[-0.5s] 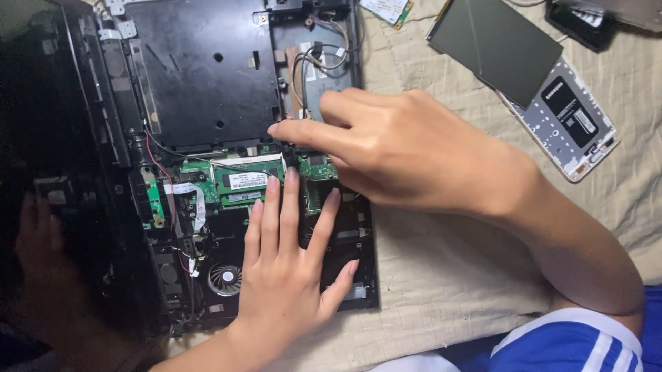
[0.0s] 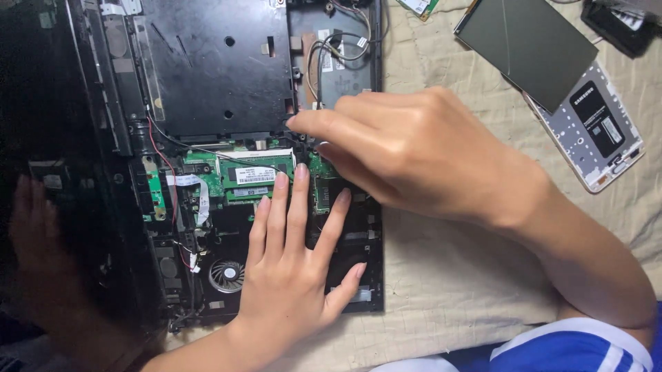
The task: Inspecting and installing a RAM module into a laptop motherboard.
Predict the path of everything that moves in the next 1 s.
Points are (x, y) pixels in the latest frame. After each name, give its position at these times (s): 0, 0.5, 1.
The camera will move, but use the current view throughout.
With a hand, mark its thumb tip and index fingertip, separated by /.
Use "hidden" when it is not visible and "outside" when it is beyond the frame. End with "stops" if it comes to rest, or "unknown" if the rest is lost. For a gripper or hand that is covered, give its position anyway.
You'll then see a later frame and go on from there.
right hand: (324, 143)/(302, 125) (320, 141)/(284, 139) (322, 141)/(316, 153)

